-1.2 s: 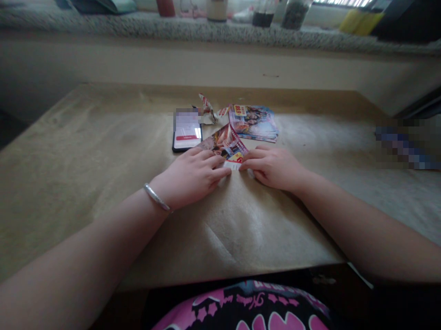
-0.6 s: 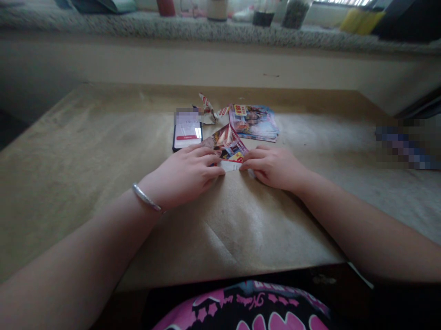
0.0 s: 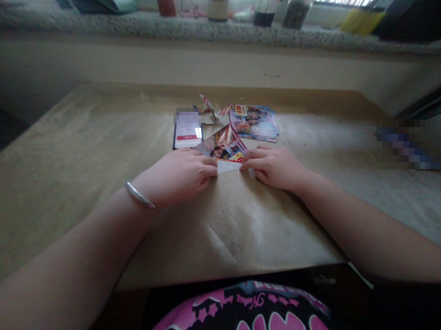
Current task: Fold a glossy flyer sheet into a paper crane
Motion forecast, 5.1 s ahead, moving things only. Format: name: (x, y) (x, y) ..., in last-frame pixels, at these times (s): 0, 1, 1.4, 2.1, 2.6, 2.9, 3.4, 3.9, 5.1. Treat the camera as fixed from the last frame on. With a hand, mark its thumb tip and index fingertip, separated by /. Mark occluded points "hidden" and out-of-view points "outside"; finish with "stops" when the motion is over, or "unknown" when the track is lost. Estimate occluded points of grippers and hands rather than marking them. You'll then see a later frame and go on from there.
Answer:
folded glossy flyer sheet: (225, 150) (225, 152) (224, 152) (225, 152) (225, 152) (225, 152) (226, 152) (235, 154) (244, 164)
right hand: (253, 168)/(241, 171) (253, 168)/(242, 171) (247, 171)/(240, 173) (252, 170)/(240, 172) (265, 163)/(256, 170) (272, 161)/(262, 169) (273, 151)/(264, 155) (261, 153)/(248, 148) (268, 147)/(256, 150)

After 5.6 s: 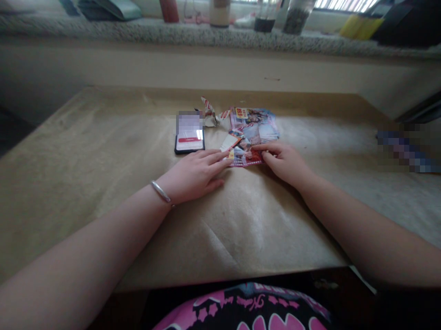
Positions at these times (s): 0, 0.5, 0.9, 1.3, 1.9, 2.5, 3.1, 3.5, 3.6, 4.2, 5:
folded glossy flyer sheet: (240, 153) (241, 154) (241, 155) (246, 159) (250, 158) (250, 160) (250, 160) (247, 159) (245, 158) stops
left hand: (224, 181)/(232, 162) (224, 181)/(229, 163) (224, 180)/(231, 164) (226, 187)/(236, 170) (225, 186)/(237, 168) (229, 186)/(237, 170) (227, 187)/(236, 171) (226, 187)/(237, 171) (226, 188)/(237, 171) (224, 185)/(234, 173) (227, 182)/(233, 174)
right hand: (263, 154)/(250, 151) (253, 169)/(247, 159) (252, 169)/(246, 171) (258, 173)/(259, 179) (264, 156)/(267, 160) (260, 157)/(262, 161) (261, 157)/(262, 159) (249, 161)/(250, 158) (243, 165)/(244, 165) (240, 164)/(245, 166) (238, 164)/(243, 165)

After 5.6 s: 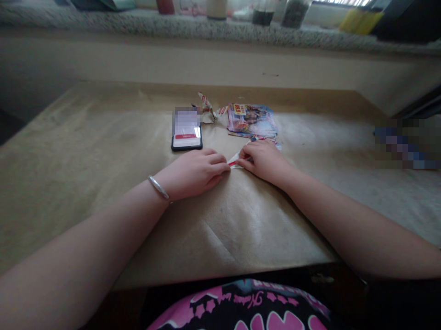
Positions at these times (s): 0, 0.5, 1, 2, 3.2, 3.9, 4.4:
left hand: (223, 176)/(227, 173) (220, 175)/(227, 173) (212, 173)/(225, 173) (222, 181)/(230, 171) stops
right hand: (236, 162)/(241, 162) (237, 161)/(242, 162) (237, 162)/(243, 162) (242, 161)/(242, 162) (240, 170)/(231, 171) (247, 170)/(239, 171) (247, 169)/(241, 171)

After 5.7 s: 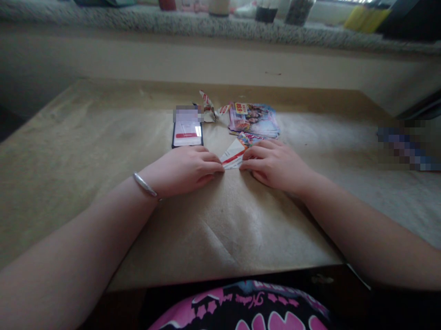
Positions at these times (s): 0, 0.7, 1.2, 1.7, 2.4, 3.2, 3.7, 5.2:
left hand: (216, 175)/(223, 174) (211, 173)/(221, 174) (209, 172)/(218, 176) (204, 171)/(215, 176) (202, 171)/(211, 177) (200, 171)/(208, 178) (211, 170)/(215, 169) (221, 180)/(228, 180)
right hand: (249, 168)/(241, 170) (257, 165)/(248, 169) (268, 164)/(255, 168) (273, 163)/(261, 168) (276, 161)/(267, 169) (278, 160)/(270, 167) (254, 161)/(251, 153) (258, 155)/(253, 160)

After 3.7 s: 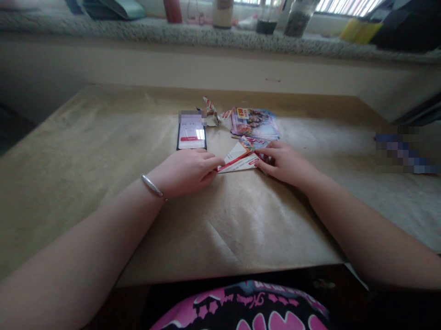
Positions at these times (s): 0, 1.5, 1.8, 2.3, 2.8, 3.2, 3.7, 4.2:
folded glossy flyer sheet: (243, 158) (236, 161) (236, 161) (235, 165) (235, 164) stops
left hand: (216, 172)/(219, 171) (225, 180)/(232, 181) (223, 182)/(235, 178) (225, 181)/(234, 177) (232, 185)/(237, 174) (226, 173)/(221, 168) (224, 181)/(230, 162) (227, 181)/(231, 167)
right hand: (256, 163)/(253, 156) (260, 158)/(256, 162) (263, 164)/(258, 169) (252, 175)/(251, 174) (247, 172)/(240, 166) (249, 175)/(242, 168) (252, 178)/(248, 178) (258, 167)/(254, 171)

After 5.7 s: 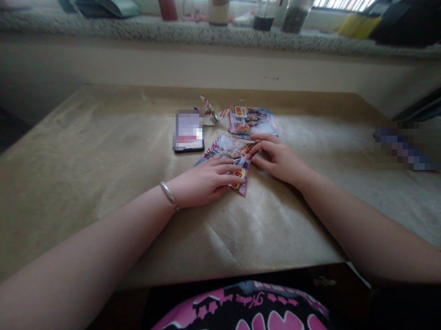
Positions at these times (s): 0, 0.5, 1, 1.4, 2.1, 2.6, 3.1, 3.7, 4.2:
left hand: (231, 185)/(246, 183) (231, 185)/(246, 183) (231, 185)/(247, 181) (231, 185)/(246, 180) (231, 184)/(245, 180) (229, 184)/(245, 177) (229, 185)/(244, 178) (230, 185)/(241, 169) (236, 190)/(247, 151)
right hand: (253, 159)/(249, 158) (255, 153)/(251, 154) (256, 148)/(252, 146) (258, 144)/(258, 143) (252, 148)/(256, 147) (250, 151)/(259, 138) (246, 155)/(258, 155) (247, 163)/(250, 158) (250, 167)/(250, 164)

